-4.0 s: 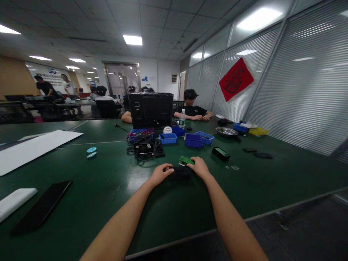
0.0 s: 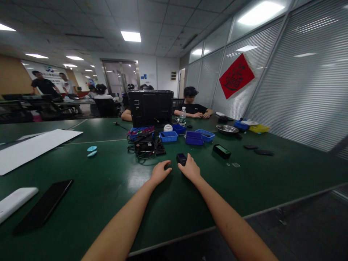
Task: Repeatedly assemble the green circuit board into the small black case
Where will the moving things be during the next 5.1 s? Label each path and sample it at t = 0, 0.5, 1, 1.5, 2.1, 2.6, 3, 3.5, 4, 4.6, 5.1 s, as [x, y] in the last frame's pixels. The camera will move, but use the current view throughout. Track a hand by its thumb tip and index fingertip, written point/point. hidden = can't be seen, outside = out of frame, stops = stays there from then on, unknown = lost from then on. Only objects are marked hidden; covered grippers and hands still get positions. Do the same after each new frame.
small black case: [182, 159] [180, 160] [167, 162] [153, 168] [115, 166] [117, 167] [140, 168] [171, 165] [187, 158] [198, 152] [180, 162]
left hand: [171, 169]/[171, 162] [169, 166]/[170, 161] [173, 167]/[164, 155] [156, 174]/[150, 161] [120, 170]/[108, 163] [122, 171]/[111, 164] [143, 174]/[135, 163] [177, 171]/[164, 158] [176, 175]/[171, 159] [173, 174]/[172, 163] [173, 174]/[174, 164]
right hand: [179, 163]/[188, 155] [177, 164]/[183, 160] [176, 160]/[174, 157] [180, 157]/[180, 154] [179, 158]/[178, 156] [178, 160]/[177, 158] [177, 160]/[176, 159] [179, 159]/[177, 158] [186, 161]/[191, 158] [197, 154]/[203, 152] [183, 158]/[183, 162]

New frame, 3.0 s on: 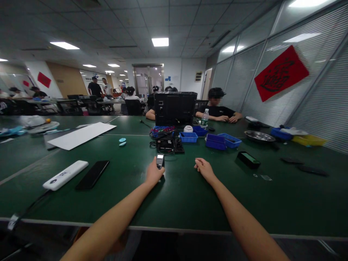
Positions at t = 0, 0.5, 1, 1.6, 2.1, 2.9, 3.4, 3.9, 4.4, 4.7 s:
green circuit board: hidden hidden hidden hidden [216, 159] [215, 159] [213, 160] [209, 161] [209, 163] [210, 160]
small black case: [160, 162] [189, 164] [206, 160] [219, 156] [198, 163] [200, 166] [199, 166] [199, 169] [195, 169] [201, 172]
left hand: [162, 167]/[156, 157] [195, 171]/[183, 157] [193, 174]/[190, 159] [190, 173]/[190, 163] [190, 173]/[192, 164] [195, 175]/[198, 167] [200, 177]/[205, 173] [201, 178]/[194, 161] [199, 178]/[194, 168] [196, 176]/[191, 159]
right hand: [196, 161]/[194, 160] [197, 159]/[196, 159] [205, 164]/[211, 161] [217, 158]/[225, 156] [202, 159]/[202, 164] [217, 157]/[218, 160] [213, 163]/[218, 160] [209, 165]/[213, 161] [210, 167]/[214, 162] [210, 164]/[214, 160]

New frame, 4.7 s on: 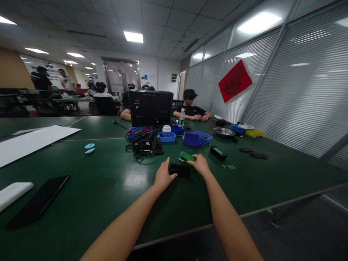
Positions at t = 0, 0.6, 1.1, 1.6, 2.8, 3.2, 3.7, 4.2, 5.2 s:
green circuit board: [188, 157] [179, 162] [177, 165] [191, 155] hidden hidden hidden hidden hidden
small black case: [180, 170] [178, 169] [177, 168] [191, 159] [171, 159] [170, 162] [163, 162] [144, 164] [98, 166]
left hand: [175, 175]/[170, 159] [174, 174]/[171, 162] [172, 173]/[169, 161] [171, 171]/[169, 162] [165, 170]/[168, 161] [171, 167]/[166, 159] [164, 168]/[158, 158] [144, 171]/[139, 161] [101, 170]/[90, 165]
right hand: [188, 161]/[191, 156] [182, 166]/[180, 160] [182, 168]/[180, 160] [189, 157]/[194, 157] [170, 167]/[170, 161] [178, 164]/[173, 160] [174, 169]/[170, 173] stops

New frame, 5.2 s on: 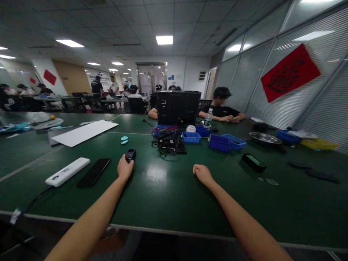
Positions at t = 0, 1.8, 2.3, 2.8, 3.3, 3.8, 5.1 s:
small black case: [130, 155] [178, 161] [180, 161] [179, 160] [189, 162] [202, 162] [221, 160]
left hand: [132, 159]/[125, 154] [181, 169]/[175, 158] [182, 169]/[176, 158] [182, 168]/[175, 158] [191, 170]/[183, 158] [203, 181]/[199, 166] [190, 175]/[192, 170]

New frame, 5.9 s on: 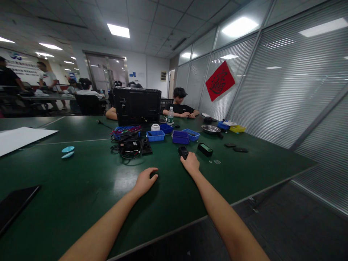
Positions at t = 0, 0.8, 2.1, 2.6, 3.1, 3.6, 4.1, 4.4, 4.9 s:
green circuit board: hidden [183, 153] [178, 156] [176, 156] [178, 156] [166, 157] [166, 161] stops
small black case: [183, 152] [167, 159] [164, 166] stops
left hand: [156, 175]/[159, 170] [156, 175]/[159, 170] [159, 166]/[158, 160] [160, 171]/[158, 157] stops
right hand: [182, 156]/[188, 154] [172, 158]/[174, 160] [178, 157]/[182, 152] [178, 161]/[181, 155] [179, 158]/[180, 154] [170, 162]/[168, 155] [169, 164]/[167, 157] stops

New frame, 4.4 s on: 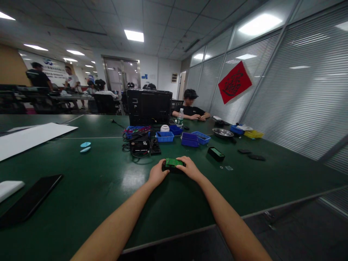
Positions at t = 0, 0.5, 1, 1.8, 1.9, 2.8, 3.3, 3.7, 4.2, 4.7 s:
small black case: [173, 168] [173, 168] [173, 167] [181, 161] [182, 160] [175, 161] [173, 163] [157, 167] [143, 167] [102, 164]
left hand: [168, 171]/[167, 160] [168, 171]/[167, 160] [168, 172]/[166, 159] [166, 169]/[164, 159] [166, 169]/[164, 159] [161, 171]/[160, 164] [159, 174]/[159, 166] [161, 175]/[156, 163] [143, 176]/[139, 165] [105, 171]/[97, 165]
right hand: [177, 166]/[175, 159] [177, 166]/[176, 160] [177, 166]/[176, 161] [181, 167]/[184, 159] [183, 165]/[188, 157] [173, 171]/[175, 163] [179, 164]/[177, 163] [161, 168]/[161, 169] [171, 159]/[170, 164] [174, 161]/[173, 162]

